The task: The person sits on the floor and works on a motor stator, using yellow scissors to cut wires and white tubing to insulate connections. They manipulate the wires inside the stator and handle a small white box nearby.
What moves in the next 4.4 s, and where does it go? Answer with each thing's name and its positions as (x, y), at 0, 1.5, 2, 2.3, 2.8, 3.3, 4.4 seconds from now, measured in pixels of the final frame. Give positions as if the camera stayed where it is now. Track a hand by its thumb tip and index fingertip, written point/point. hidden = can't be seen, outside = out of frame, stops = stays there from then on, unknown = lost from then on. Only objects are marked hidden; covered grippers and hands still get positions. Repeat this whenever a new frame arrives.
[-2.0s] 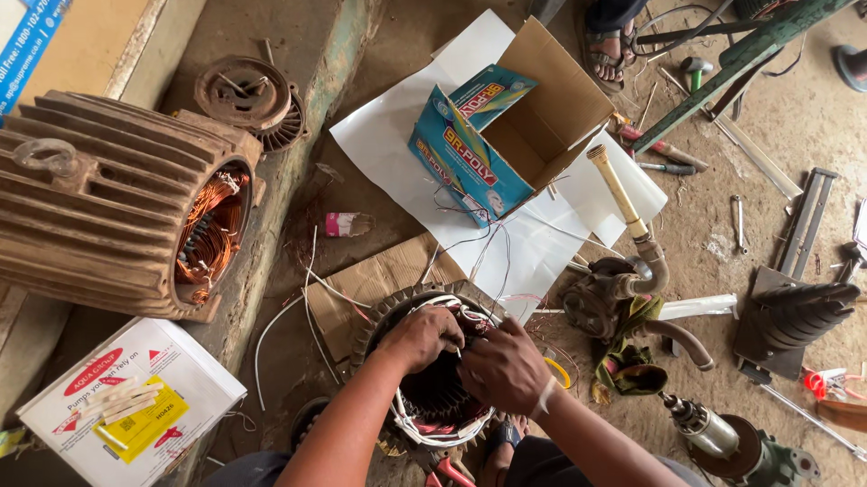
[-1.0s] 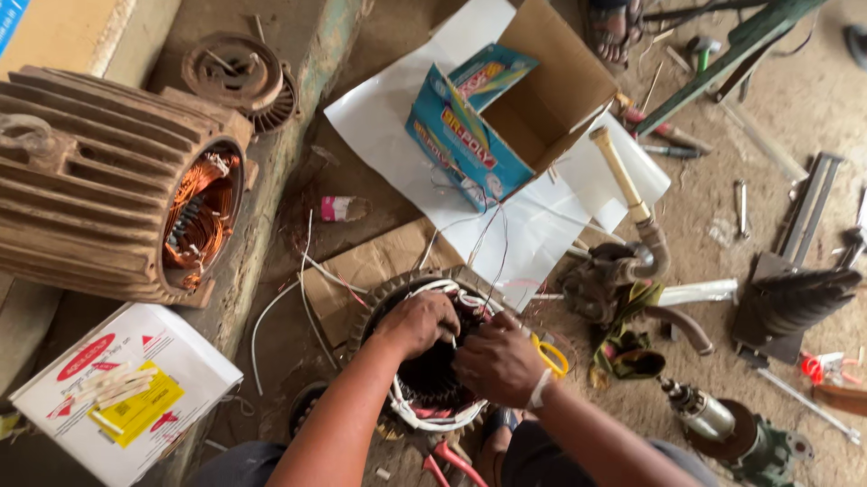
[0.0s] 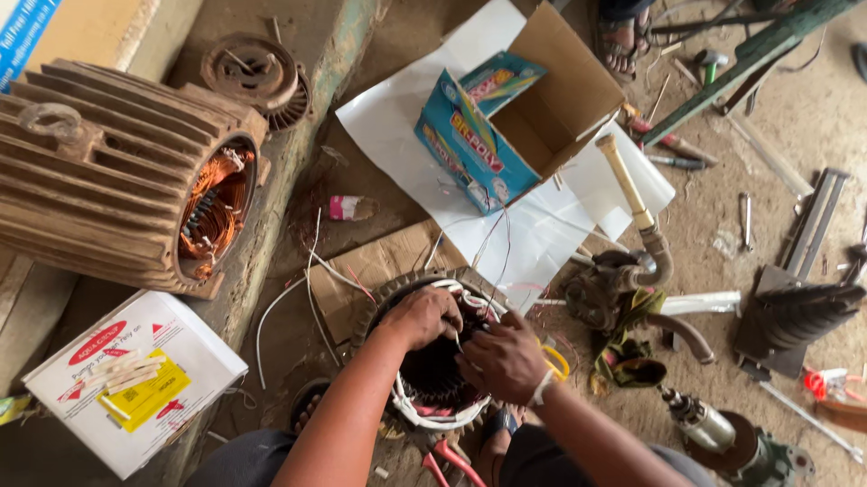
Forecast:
right hand: (454, 359)/(472, 357) (492, 366)/(485, 351) (467, 363)/(473, 336) (453, 354)/(450, 333) (460, 357)/(459, 339) (458, 353)/(460, 334) (468, 356)/(475, 351)

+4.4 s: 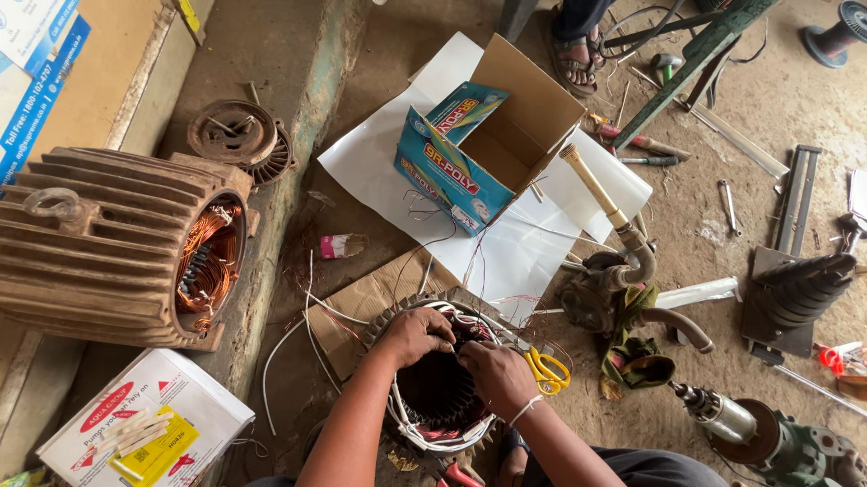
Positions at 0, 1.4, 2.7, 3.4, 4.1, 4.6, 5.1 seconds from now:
right hand: (462, 363)/(469, 358) (444, 371)/(458, 370) (460, 359)/(466, 341) (448, 356)/(455, 333) (458, 362)/(458, 341) (466, 355)/(471, 347) (461, 372)/(467, 359)

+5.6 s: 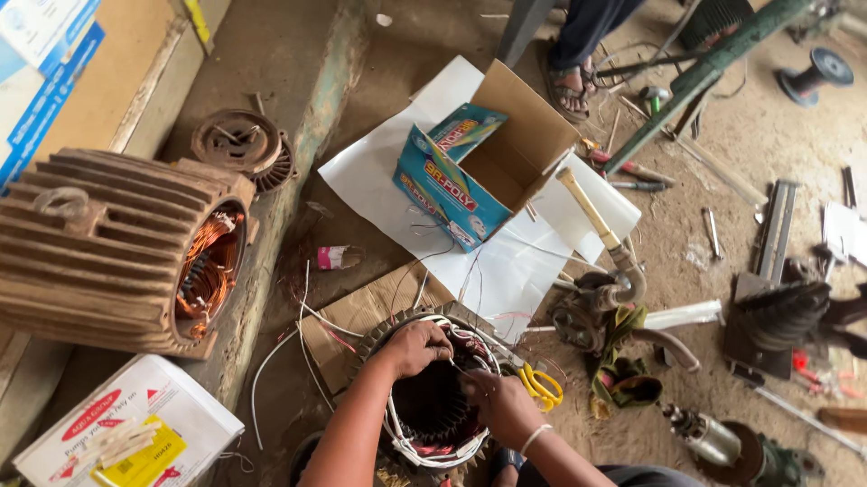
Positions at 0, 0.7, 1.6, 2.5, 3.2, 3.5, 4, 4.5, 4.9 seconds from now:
white binding thread: (457, 368) (458, 369) (460, 363) (452, 361) (450, 363) (449, 363) (443, 352) (453, 369) (461, 376)
right hand: (472, 393)/(467, 382) (454, 382)/(462, 359) (452, 375)/(455, 353) (467, 377)/(448, 368) (482, 364)/(480, 366) (449, 376)/(460, 363) (452, 385)/(456, 372) (459, 399)/(465, 389) (468, 387)/(477, 388)

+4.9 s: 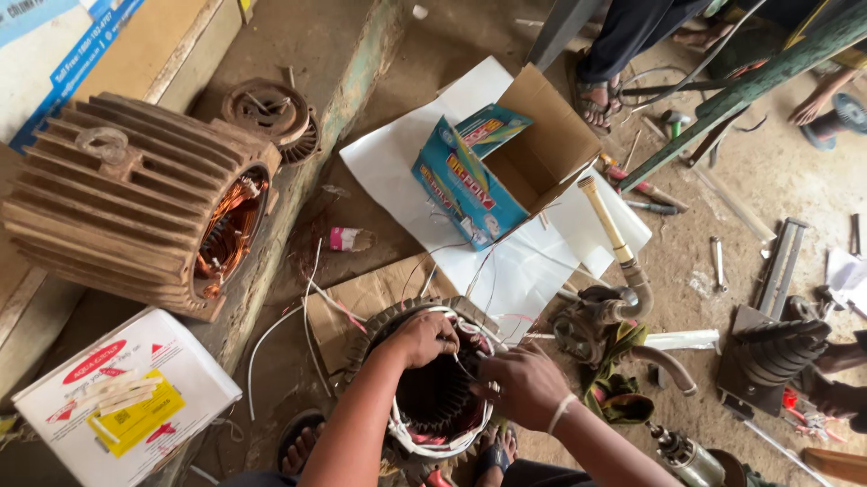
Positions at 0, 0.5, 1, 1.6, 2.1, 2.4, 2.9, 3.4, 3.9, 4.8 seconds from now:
white binding thread: (466, 369) (473, 366) (460, 347) (469, 352) (475, 349) (460, 333) (453, 341) (455, 345) (464, 371) (462, 349)
right hand: (474, 381)/(483, 383) (466, 372)/(468, 349) (453, 355)/(450, 338) (458, 361)/(457, 344) (490, 357)/(487, 343) (467, 355)/(470, 343) (462, 375)/(465, 359) (455, 376)/(461, 372) (457, 377)/(458, 360) (468, 352)/(464, 339)

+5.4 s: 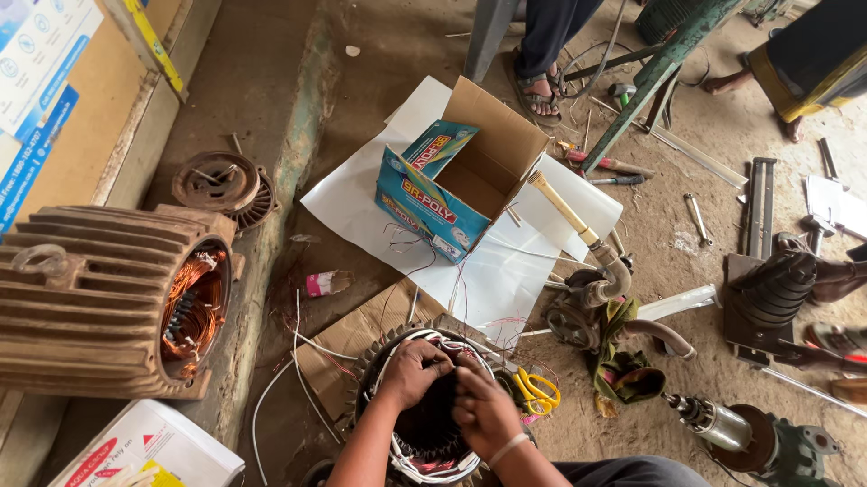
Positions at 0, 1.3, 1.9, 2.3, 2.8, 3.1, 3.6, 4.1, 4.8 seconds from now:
white binding thread: (454, 368) (458, 374) (445, 370) (455, 375) (441, 376) (436, 384) (451, 390) (445, 390) (455, 384)
left hand: (449, 367)/(444, 362) (439, 362)/(438, 365) (434, 361)/(434, 361) (431, 360)/(432, 363) (435, 371)/(433, 367) stops
right hand: (467, 371)/(463, 357) (463, 393)/(455, 377) (439, 384)/(432, 368) (440, 387)/(431, 370) (448, 386)/(458, 372) (442, 398)/(453, 395) (463, 403)/(468, 396) (441, 410)/(437, 394) (473, 389)/(468, 384)

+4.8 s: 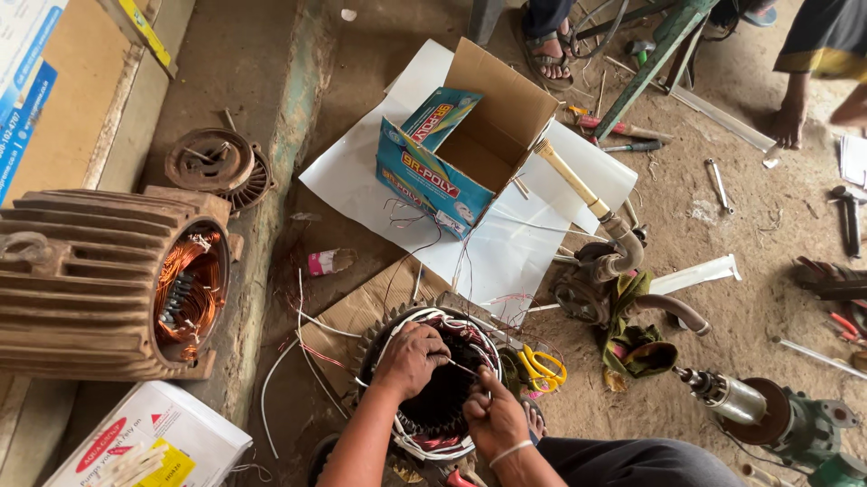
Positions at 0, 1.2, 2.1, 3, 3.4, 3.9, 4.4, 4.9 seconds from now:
white binding thread: (463, 367) (448, 349) (460, 348) hidden hidden (447, 344) (440, 344) (439, 341)
left hand: (446, 358)/(443, 355) (438, 340)/(438, 342) (439, 340)/(440, 340) (440, 362)/(439, 356) (446, 361)/(446, 354) (429, 334)/(432, 339) (423, 339)/(433, 335) (423, 341)/(435, 332)
right hand: (482, 370)/(477, 366) (446, 365)/(440, 350) (473, 360)/(466, 354) (449, 380)/(461, 382) (462, 382)/(455, 379) (460, 367)/(450, 347) (447, 358)/(440, 329) (444, 351)/(441, 332)

